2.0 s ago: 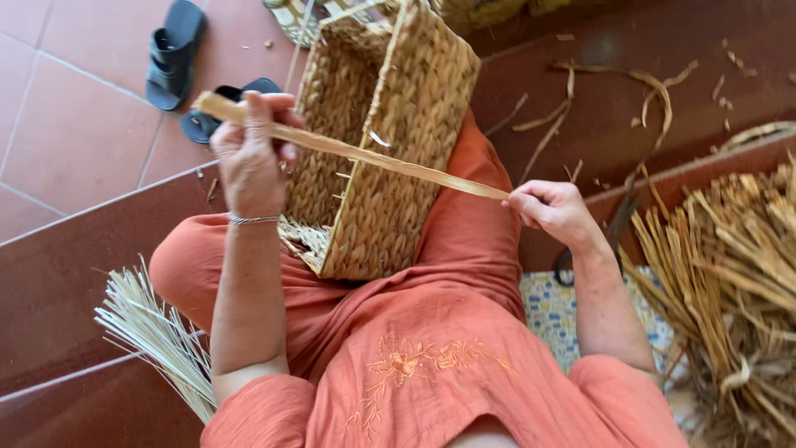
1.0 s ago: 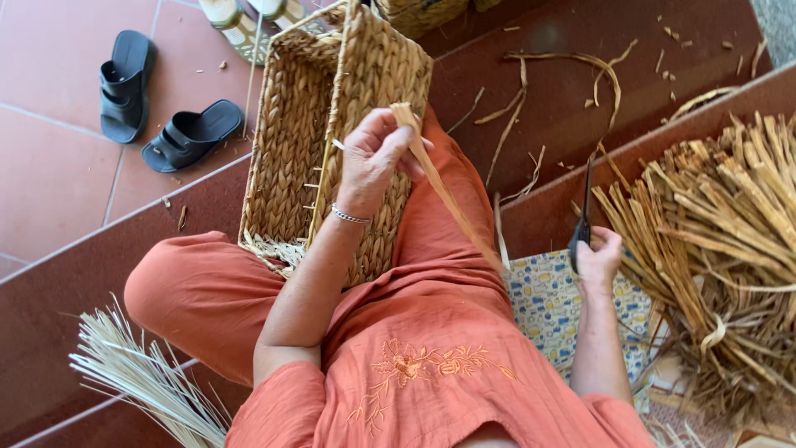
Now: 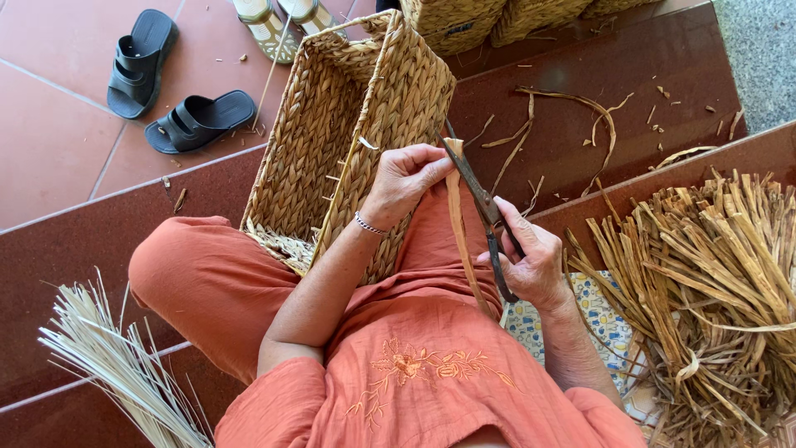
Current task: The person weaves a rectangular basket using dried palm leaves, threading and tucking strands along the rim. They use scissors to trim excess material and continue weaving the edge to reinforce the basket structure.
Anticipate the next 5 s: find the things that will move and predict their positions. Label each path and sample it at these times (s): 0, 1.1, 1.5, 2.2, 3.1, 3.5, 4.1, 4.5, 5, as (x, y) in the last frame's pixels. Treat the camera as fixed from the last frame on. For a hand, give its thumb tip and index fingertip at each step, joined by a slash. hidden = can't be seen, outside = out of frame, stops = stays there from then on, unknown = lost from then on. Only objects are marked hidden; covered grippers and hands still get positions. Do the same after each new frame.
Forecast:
rectangular woven basket: (348, 147) (348, 147) (348, 147) (348, 147) (348, 147) (348, 147) (326, 54) stops
long dried palm leaf strip: (461, 243) (518, 123) (515, 148) (527, 120) (554, 139) (512, 112) (443, 68) (427, 61) (432, 53)
black metal scissors: (489, 212) (555, 264) (551, 191) stops
left hand: (448, 163)/(456, 162) (389, 118)/(378, 106) (404, 137)/(406, 134) (335, 186)/(343, 177) (381, 181)/(384, 173) (317, 83)/(324, 78) (331, 65)/(314, 7) (324, 31)/(325, 30) (325, 26)/(327, 21)
right hand: (473, 254)/(499, 197) (540, 279)/(565, 259) (537, 148)/(519, 130) (652, 59)/(644, 55) (694, 98)/(684, 92) outside (368, 34)/(364, 31) (336, 20)/(345, 23) (340, 18)/(350, 22)

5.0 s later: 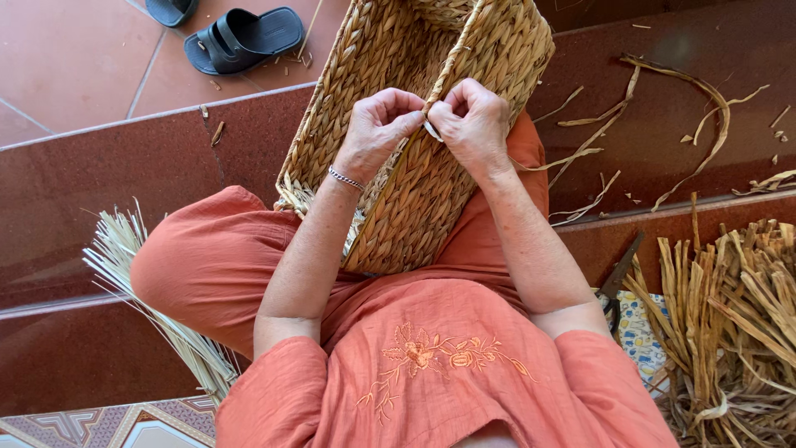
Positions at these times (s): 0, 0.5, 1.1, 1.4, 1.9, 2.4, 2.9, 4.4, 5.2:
rectangular woven basket: (414, 131) (420, 130) (422, 126) (419, 124) (418, 121) (419, 122) (419, 117) (409, 98) (413, 96)
long dried palm leaf strip: (525, 168) (532, 171) (539, 177) (538, 175) (446, 102) (460, 105) (512, 136) (251, 69) (263, 45)
left hand: (420, 114)/(423, 105) (431, 101)/(437, 92) (437, 104)/(440, 91) (439, 102)/(445, 90) (436, 93)/(440, 90) (403, 98)/(408, 94) (438, 96)/(432, 63) (120, 31)/(122, 38) (109, 43)/(119, 63)
right hand: (438, 103)/(447, 110) (445, 103)/(450, 113) (463, 109)/(466, 106) (454, 103)/(460, 106) (454, 99)/(457, 99) (472, 111)/(484, 107) (532, 155)/(552, 158) (436, 91)/(447, 89) (433, 87)/(432, 87)

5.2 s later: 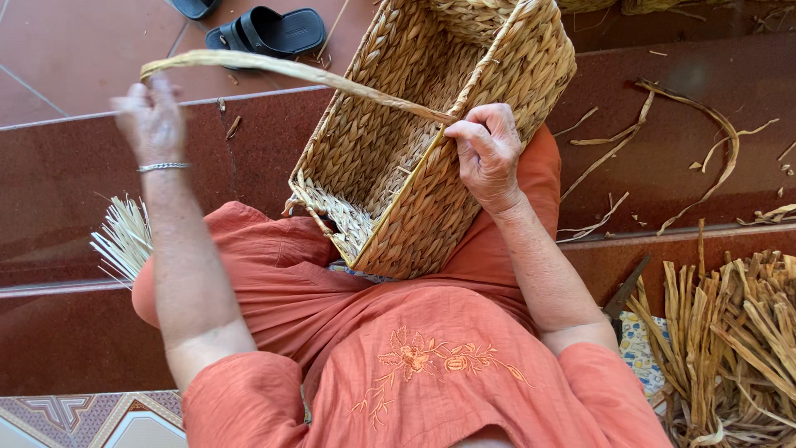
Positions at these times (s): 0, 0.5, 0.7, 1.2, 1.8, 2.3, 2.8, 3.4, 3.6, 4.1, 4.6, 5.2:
long dried palm leaf strip: (296, 71) (312, 64) (294, 89) (378, 2) outside outside outside outside outside (518, 190) (514, 192) (481, 169)
left hand: (162, 63)/(167, 80) (414, 119)/(413, 105) (420, 122)/(411, 103) (432, 125)/(428, 108) (427, 125)/(432, 113) (429, 121)/(432, 114) (433, 121)/(436, 104) (437, 114)/(438, 110) (441, 116)/(439, 106) (437, 124)/(440, 113) (473, 117)/(438, 119) (440, 135)/(434, 115)
right hand: (450, 127)/(451, 128) (448, 135)/(452, 131) (446, 135)/(454, 127) (443, 139)/(452, 126) (444, 141)/(452, 127) (444, 141)/(454, 126) (456, 121)/(465, 118) (442, 137)/(456, 134) (472, 143)/(479, 153) (628, 278)/(628, 275) (558, 197)/(557, 184) (488, 185)/(492, 189)

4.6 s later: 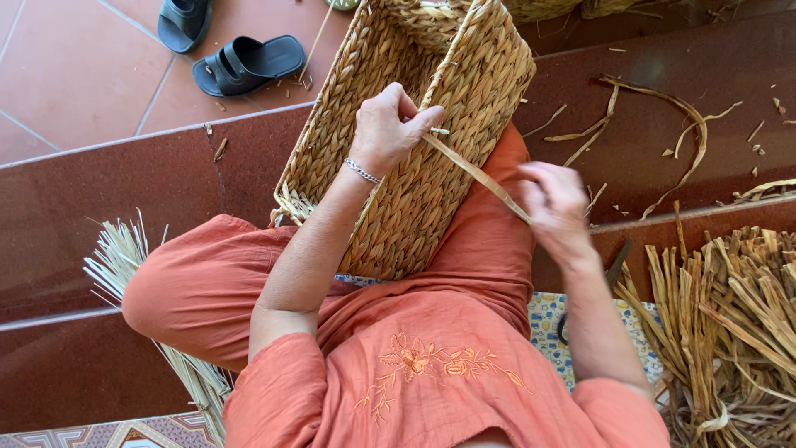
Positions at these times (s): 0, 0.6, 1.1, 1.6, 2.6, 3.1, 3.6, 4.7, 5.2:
long dried palm leaf strip: (485, 180) (453, 162) (457, 164) (380, 154) (273, 112) (272, 75) (289, 64) (326, 20) (481, 173)
left hand: (439, 113)/(408, 117) (412, 133)/(404, 114) (416, 137)/(411, 128) (393, 110)/(398, 121) (234, 74)/(224, 58) (225, 79)/(265, 97) (385, 126)/(382, 119) (392, 117)/(402, 126) (405, 132)/(404, 128)
right hand: (528, 183)/(525, 171) (461, 176)/(466, 180) (474, 176)/(467, 188) (411, 111)/(406, 97) (415, 137)/(416, 82) (417, 136)/(427, 79) (410, 133)/(419, 130) (416, 139)/(416, 137) (611, 221)/(605, 224)

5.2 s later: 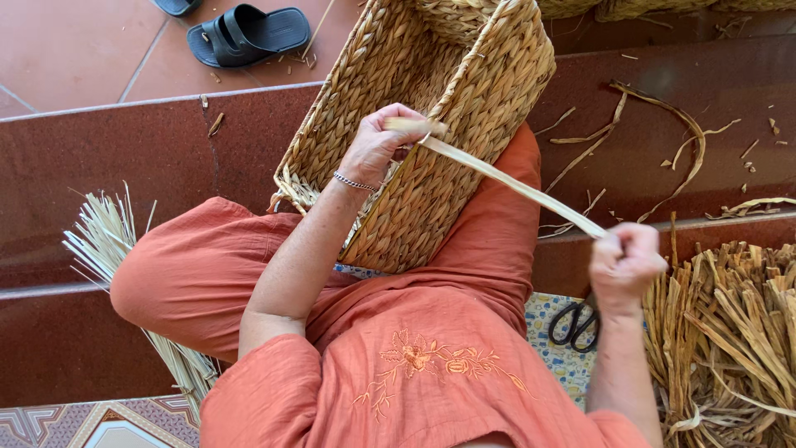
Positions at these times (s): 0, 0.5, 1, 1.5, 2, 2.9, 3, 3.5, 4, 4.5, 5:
long dried palm leaf strip: (498, 175) (500, 193) (452, 168) (449, 176) (403, 158) (268, 90) (269, 102) (269, 51) (335, 45) (356, 15) (396, 113)
left hand: (424, 128)/(423, 123) (430, 128)/(427, 122) (435, 129)/(425, 134) (436, 127)/(424, 124) (413, 118)/(414, 128) (194, 47)/(119, 6) (200, 51)/(162, 1) (238, 54)/(277, 77) (407, 131)/(404, 118) (404, 120)/(408, 116) (410, 124)/(414, 119)
right hand: (619, 232)/(613, 234) (589, 245)/(599, 230) (448, 173)/(464, 182) (447, 184)/(454, 197) (454, 131)/(449, 115) (438, 140)/(441, 91) (439, 141)/(446, 90) (429, 143)/(435, 132) (429, 147)/(433, 135) (427, 142)/(435, 131) (513, 183)/(503, 187)

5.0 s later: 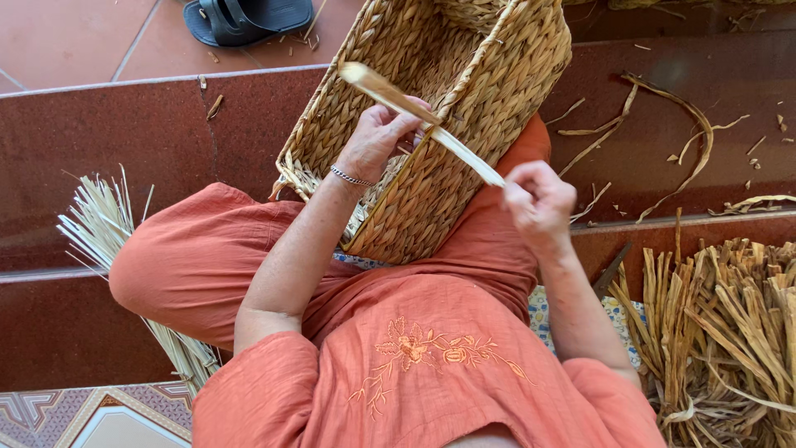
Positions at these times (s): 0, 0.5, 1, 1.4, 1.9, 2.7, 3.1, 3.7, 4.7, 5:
long dried palm leaf strip: (404, 106) (500, 202) (455, 174) (448, 180) (423, 175) (288, 92) (287, 78) (333, 97) (395, 35) (444, 139)
left hand: (418, 117)/(423, 112) (416, 124)/(424, 122) (426, 139)/(422, 134) (429, 131)/(422, 130) (416, 115)/(426, 123) (224, 60)/(135, 39) (193, 47)/(186, 44) (411, 119)/(405, 106) (420, 111)/(427, 116) (422, 131)/(422, 113)
right hand: (519, 182)/(509, 185) (587, 281)/(590, 274) (448, 182)/(464, 187) (443, 185)/(453, 196) (434, 149)/(434, 144) (433, 157)/(437, 135) (427, 162)/(437, 136) (429, 163)/(438, 138) (459, 141)/(458, 144) (549, 194)/(543, 200)

